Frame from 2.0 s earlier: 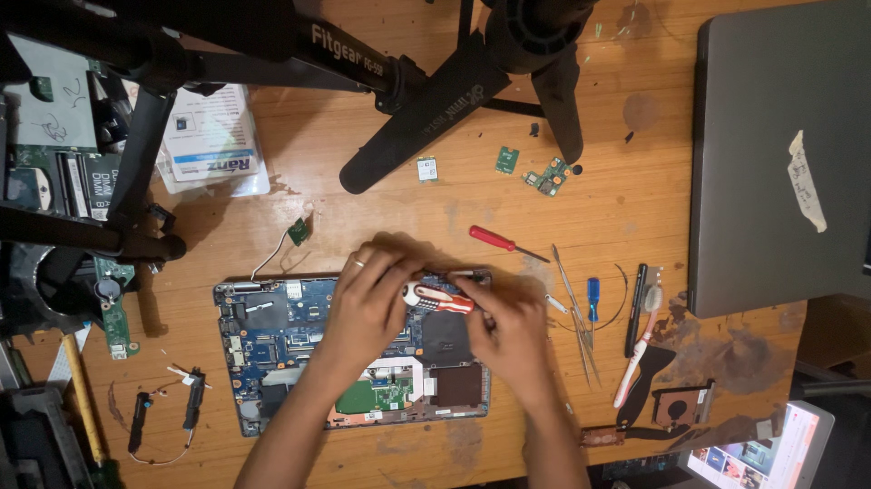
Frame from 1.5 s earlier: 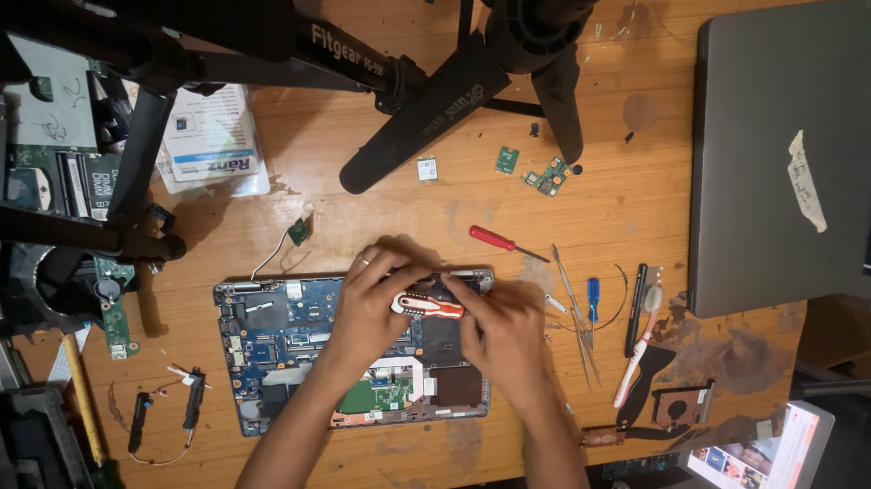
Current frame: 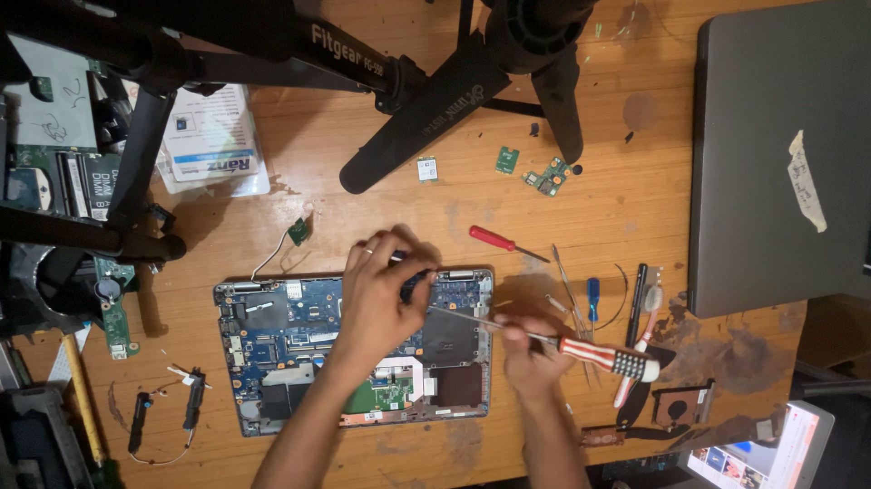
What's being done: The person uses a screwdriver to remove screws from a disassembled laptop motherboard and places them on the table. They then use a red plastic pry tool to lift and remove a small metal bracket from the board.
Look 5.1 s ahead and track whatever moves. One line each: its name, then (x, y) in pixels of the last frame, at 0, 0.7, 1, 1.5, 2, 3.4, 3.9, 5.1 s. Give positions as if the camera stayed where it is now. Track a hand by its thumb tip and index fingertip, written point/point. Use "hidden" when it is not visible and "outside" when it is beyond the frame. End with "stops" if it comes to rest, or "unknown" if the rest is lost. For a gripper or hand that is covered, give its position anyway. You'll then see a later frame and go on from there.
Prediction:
stars-and-stripes handled screwdriver: (569, 346) (547, 376) (538, 376) (533, 382) (524, 384) (538, 374) (533, 374) (533, 383)
left hand: (427, 278)/(433, 266) (429, 276)/(429, 266) (427, 276)/(429, 266) (428, 276)/(429, 268) (430, 278)/(428, 267) (420, 293)/(430, 277) (416, 292)/(430, 274) (410, 301)/(413, 285)
right hand: (510, 324)/(509, 315) (478, 314)/(490, 309) (467, 313)/(486, 312) (465, 304)/(476, 316) (460, 301)/(473, 312) (468, 302)/(478, 312) (463, 300)/(474, 308) (464, 309)/(474, 314)

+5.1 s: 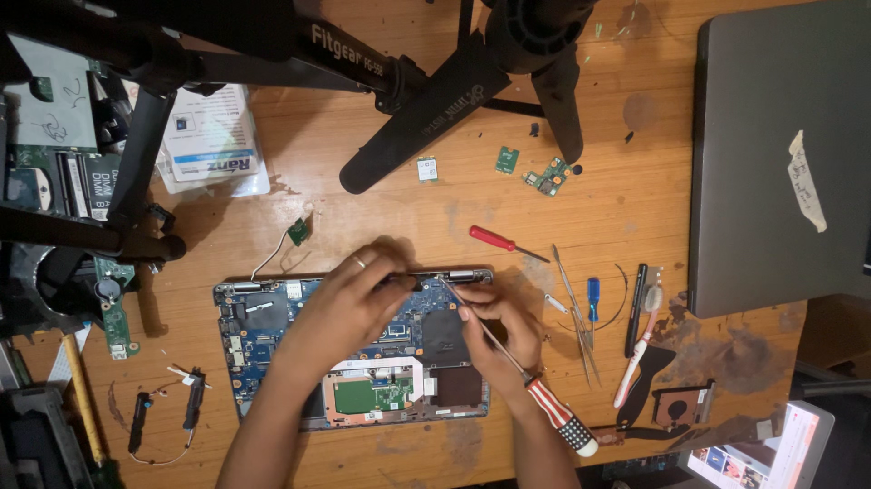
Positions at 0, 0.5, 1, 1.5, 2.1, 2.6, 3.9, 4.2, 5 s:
stars-and-stripes handled screwdriver: (532, 384) (532, 384) (532, 386) (475, 388) (433, 367) (433, 366) (459, 383) (441, 371) (434, 367)
left hand: (409, 302)/(412, 286) (407, 299)/(412, 288) (400, 305)/(409, 290) (399, 302)/(406, 292) (394, 285)/(408, 279) (406, 297)/(409, 280) (350, 282)/(353, 272) (372, 286)/(384, 268) (384, 289)/(381, 281)
right hand: (464, 309)/(474, 315) (464, 308)/(475, 315) (461, 309)/(473, 316) (444, 319)/(437, 320) (427, 328)/(427, 307) (427, 324)/(427, 303) (453, 312)/(443, 304) (439, 316)/(436, 299) (430, 317)/(431, 304)

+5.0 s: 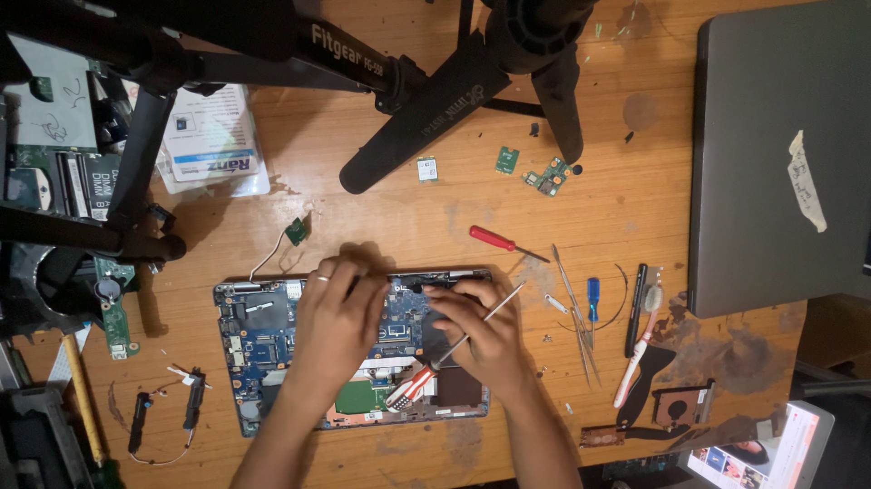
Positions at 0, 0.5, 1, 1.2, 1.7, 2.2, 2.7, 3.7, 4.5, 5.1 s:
stars-and-stripes handled screwdriver: (434, 367) (415, 378) (406, 360) (407, 360) (407, 362) (408, 362) (408, 360) (408, 366) (404, 358) (412, 364)
left hand: (384, 289)/(382, 280) (385, 289)/(378, 279) (368, 297)/(372, 281) (367, 300)/(375, 284) (361, 307)/(377, 285) (368, 301)/(376, 282) (366, 301)/(377, 281) (364, 302)/(376, 280) (367, 295)/(373, 282) (359, 308)/(380, 283)
right hand: (431, 317)/(431, 304) (399, 341)/(407, 326) (398, 320)/(409, 313) (398, 322)/(410, 317) (396, 323)/(408, 318) (398, 320)/(397, 300) (398, 321)/(397, 301) (401, 314)/(394, 287) stops

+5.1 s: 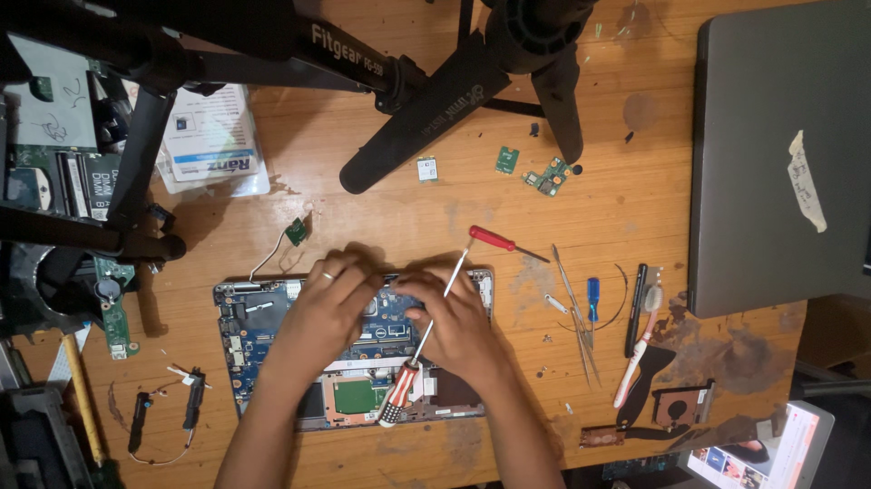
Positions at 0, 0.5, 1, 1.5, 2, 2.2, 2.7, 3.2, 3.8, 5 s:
left hand: (359, 307)/(380, 282) (366, 296)/(381, 278) (367, 299)/(380, 284) (364, 298)/(376, 280) (370, 299)/(376, 283) (373, 298)/(376, 284) stops

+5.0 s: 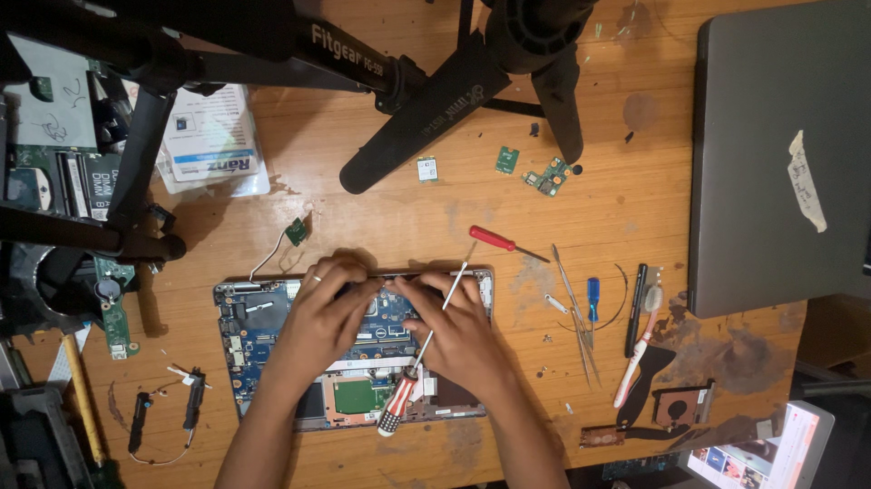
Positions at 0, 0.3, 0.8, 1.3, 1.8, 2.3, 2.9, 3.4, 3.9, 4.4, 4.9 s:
stars-and-stripes handled screwdriver: (412, 372) (409, 368) (412, 364) (411, 360) (408, 359) (410, 360) (410, 364) (449, 374) (555, 382) (662, 442) (682, 435)
left hand: (379, 299)/(380, 282) (381, 289)/(379, 278) (375, 290)/(376, 279) (369, 296)/(378, 278) (371, 297)/(378, 277) (376, 295)/(376, 282) (373, 294)/(378, 282) (365, 290)/(372, 281) (372, 297)/(384, 286) (376, 299)/(381, 289) (501, 358)/(509, 342)
right hand: (405, 326)/(398, 280) (412, 323)/(404, 276) (406, 324)/(399, 280) (416, 321)/(400, 275) (407, 321)/(398, 278) (410, 320)/(398, 279) (405, 319)/(397, 281) (443, 316)/(434, 279) (538, 335)/(506, 326) (709, 403)/(720, 347) (752, 409)/(717, 347)

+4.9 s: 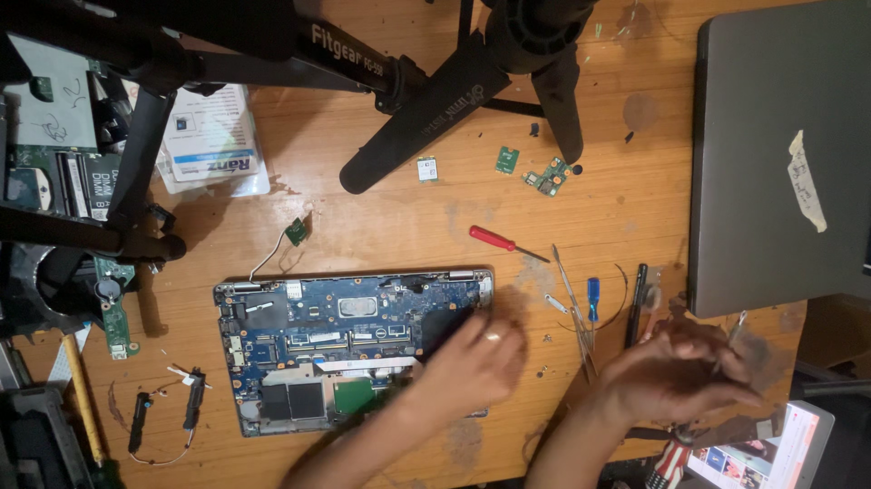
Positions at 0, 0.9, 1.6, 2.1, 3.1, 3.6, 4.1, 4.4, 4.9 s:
stars-and-stripes handled screwdriver: (683, 435) (692, 436) (688, 435) (692, 432) (638, 381) (649, 392) (599, 401) (610, 398) (610, 390)
left hand: (502, 358)/(509, 342) (547, 323)/(544, 304) (555, 327)/(555, 308) (552, 327)/(549, 313) (524, 337)/(527, 314) (523, 337)/(521, 314) (526, 335)/(523, 304) (523, 329)/(522, 300) (526, 327)/(523, 298)
right hand: (752, 408)/(718, 347) (763, 402)/(718, 352) (749, 402)/(704, 352) (755, 397)/(707, 351) (554, 327)/(553, 312) (571, 315)/(567, 307) (553, 312)/(555, 304) (553, 303)/(554, 295) (545, 304)/(551, 293)

